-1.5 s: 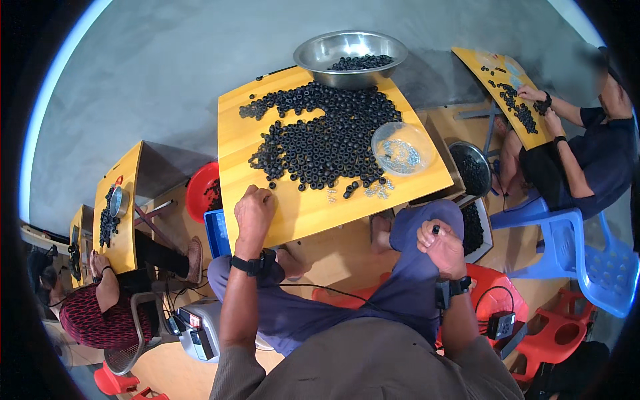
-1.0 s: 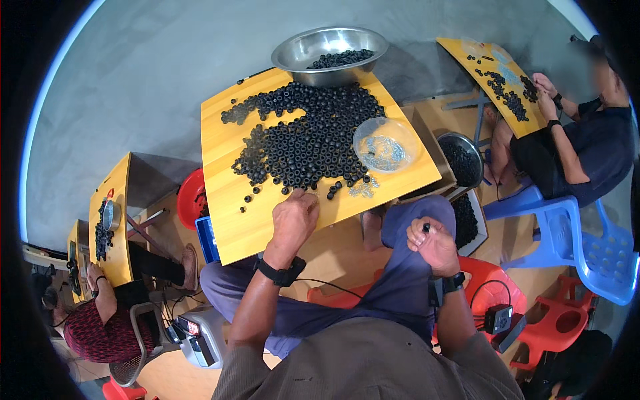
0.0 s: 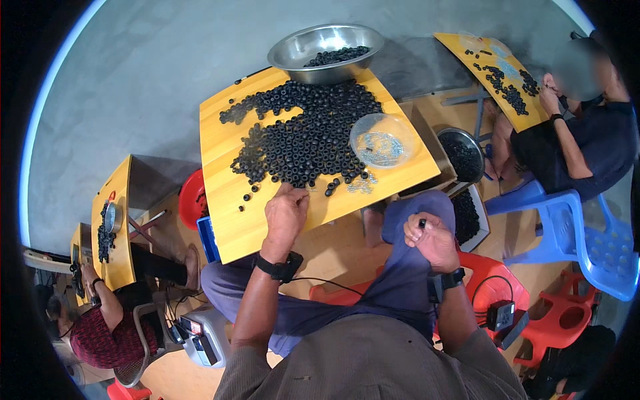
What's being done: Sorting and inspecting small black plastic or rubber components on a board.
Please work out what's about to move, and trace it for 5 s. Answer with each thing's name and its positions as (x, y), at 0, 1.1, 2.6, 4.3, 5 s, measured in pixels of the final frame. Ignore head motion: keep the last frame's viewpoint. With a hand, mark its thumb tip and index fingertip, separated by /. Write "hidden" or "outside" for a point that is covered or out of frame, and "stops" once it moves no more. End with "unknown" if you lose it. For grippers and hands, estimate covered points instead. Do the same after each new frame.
black plastic ring: (422, 223) (360, 259) (349, 249) (335, 263) (338, 262)
small black plastic insert: (241, 208) (241, 208) (308, 234) (325, 265) (332, 266)
left hand: (303, 199)/(302, 198) (354, 266)/(355, 263) (305, 239)/(304, 235) (328, 272)/(323, 263) (335, 272)/(331, 264)
right hand: (429, 224)/(415, 229) (360, 258)/(351, 256) (355, 250)/(344, 256) (343, 265)/(328, 265) (344, 264)/(331, 266)

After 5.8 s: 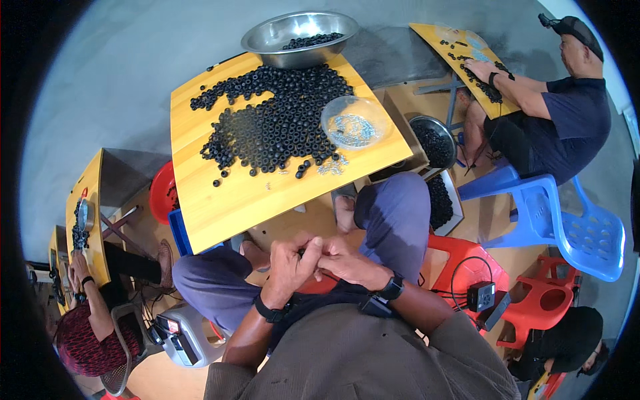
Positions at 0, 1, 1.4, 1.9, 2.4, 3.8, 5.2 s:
black plastic ring: hidden (330, 249) (343, 236) (359, 220) hidden hidden hidden
small black plastic insert: (301, 253) (326, 249) hidden hidden hidden hidden hidden
black plastic ring: (216, 183) (216, 183) (216, 183) (216, 183) (216, 183) (345, 206) (319, 225)
left hand: (317, 243)/(319, 249) (346, 242)/(340, 242) (342, 232)/(338, 238) (353, 230)/(348, 217) (216, 193)/(211, 189) (288, 216)/(280, 206) (303, 230)/(304, 223)
right hand: (306, 259)/(301, 264) (330, 256)/(326, 258) (334, 249)/(333, 252) (368, 221)/(359, 217) (416, 127)/(413, 126) (350, 208)/(342, 214) (324, 226)/(313, 227)

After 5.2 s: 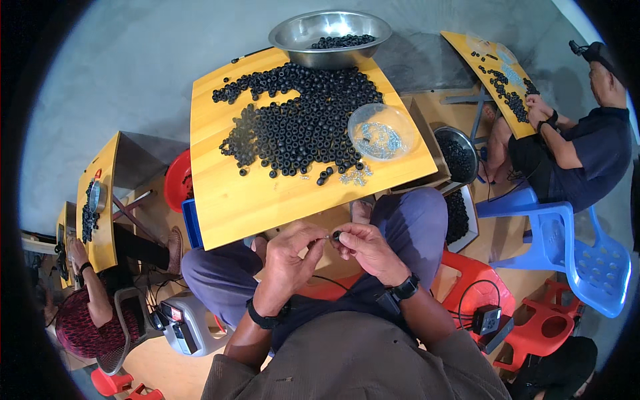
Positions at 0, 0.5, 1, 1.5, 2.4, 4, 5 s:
black plastic ring: (336, 236) (336, 240) (333, 251) (331, 250) (404, 213) (382, 223) (336, 253)
small black plastic insert: (243, 172) (243, 172) (243, 172) (243, 172) (243, 172) (244, 175) (331, 258)
left hand: (320, 240)/(321, 234) (324, 251)/(333, 240) (332, 259)/(334, 240) (331, 261)/(329, 243) (220, 183)/(221, 183) (238, 177)/(237, 175) (324, 265)/(325, 252)
right hand: (341, 237)/(330, 237) (336, 243)/(327, 243) (337, 251)/(326, 252) (336, 247)/(323, 248) (411, 215)/(403, 221) (389, 225)/(375, 229) (344, 252)/(330, 255)

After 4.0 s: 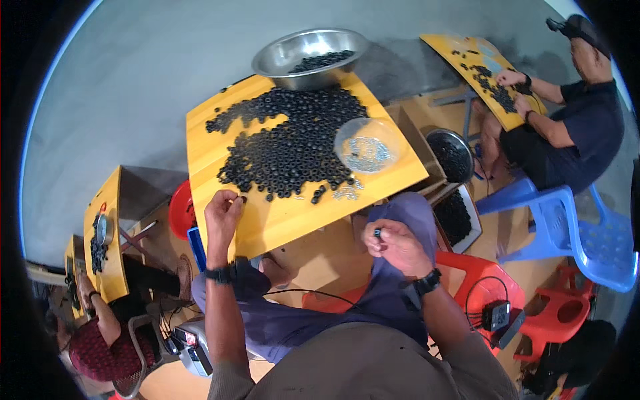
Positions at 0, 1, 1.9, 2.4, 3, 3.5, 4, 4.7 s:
black plastic ring: (378, 233) (336, 266) (329, 273) (329, 272) (331, 268) (330, 272) hidden hidden
small black plastic insert: (243, 199) (327, 271) (321, 275) (322, 274) (324, 273) hidden hidden hidden
left hand: (238, 202)/(237, 200) (325, 278)/(325, 266) (321, 283)/(317, 271) (322, 282)/(319, 268) (325, 278)/(325, 264) (330, 278)/(332, 266) (335, 257)/(334, 260) (349, 257)/(348, 256)
right hand: (385, 234)/(372, 239) (344, 265)/(330, 268) (335, 273)/(323, 277) (334, 273)/(321, 275) (333, 270)/(324, 273) (334, 269)/(325, 274) (328, 271)/(323, 274) (340, 272)/(338, 278)

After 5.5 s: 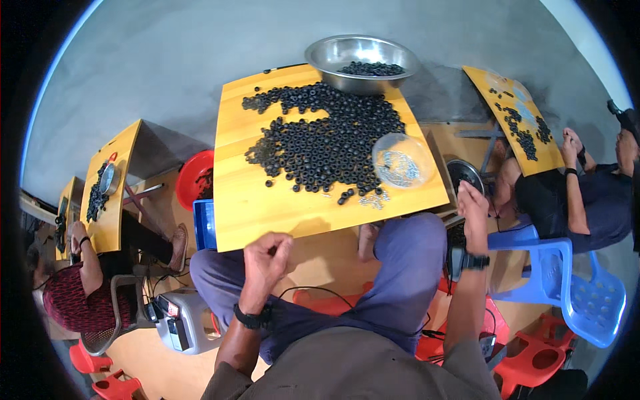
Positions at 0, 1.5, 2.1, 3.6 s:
black plastic ring: (269, 183) (341, 260) (398, 248) (360, 260)
left hand: (288, 243)/(287, 244) (340, 272)/(342, 257) (287, 194)/(283, 188) (350, 270)/(352, 259)
right hand: (459, 190)/(457, 185) (347, 260)/(334, 259) (404, 249)/(392, 253) (363, 260)/(351, 259)

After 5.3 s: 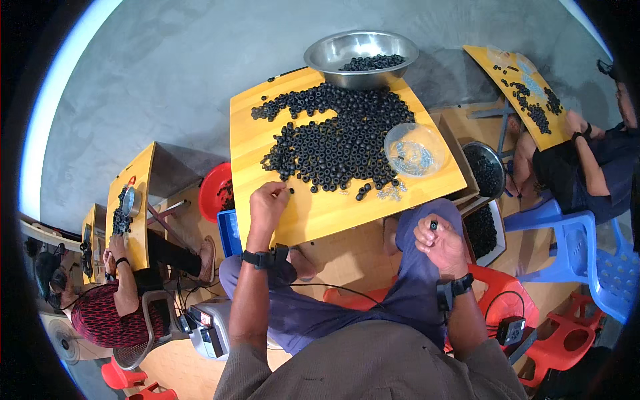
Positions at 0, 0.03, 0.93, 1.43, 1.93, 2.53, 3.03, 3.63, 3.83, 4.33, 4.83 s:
black plastic ring: (433, 225) (433, 225) (374, 252) (367, 257) (366, 262) (364, 264) (362, 266) (364, 263) hidden hidden hidden
small black plastic insert: (291, 190) (291, 190) (355, 249) (354, 260) (359, 263) (358, 266) (354, 267) (359, 266) hidden hidden hidden
left hand: (285, 193)/(282, 189) (286, 193)/(283, 189) (354, 256)/(351, 250) (355, 268)/(354, 260) (360, 270)/(358, 262) (359, 272)/(356, 265) (355, 275)/(355, 265) (357, 274)/(356, 265) (357, 273)/(359, 267) (366, 269)/(364, 260) (371, 270)/(371, 268)
right hand: (442, 226)/(428, 233) (442, 226)/(428, 232) (382, 253)/(365, 251) (375, 259)/(361, 258) (375, 262)/(356, 260) (371, 266)/(356, 263) (367, 268)/(353, 263) (364, 266)/(352, 263) (363, 269)/(353, 267) (368, 267)/(356, 271) (355, 286)/(354, 289)

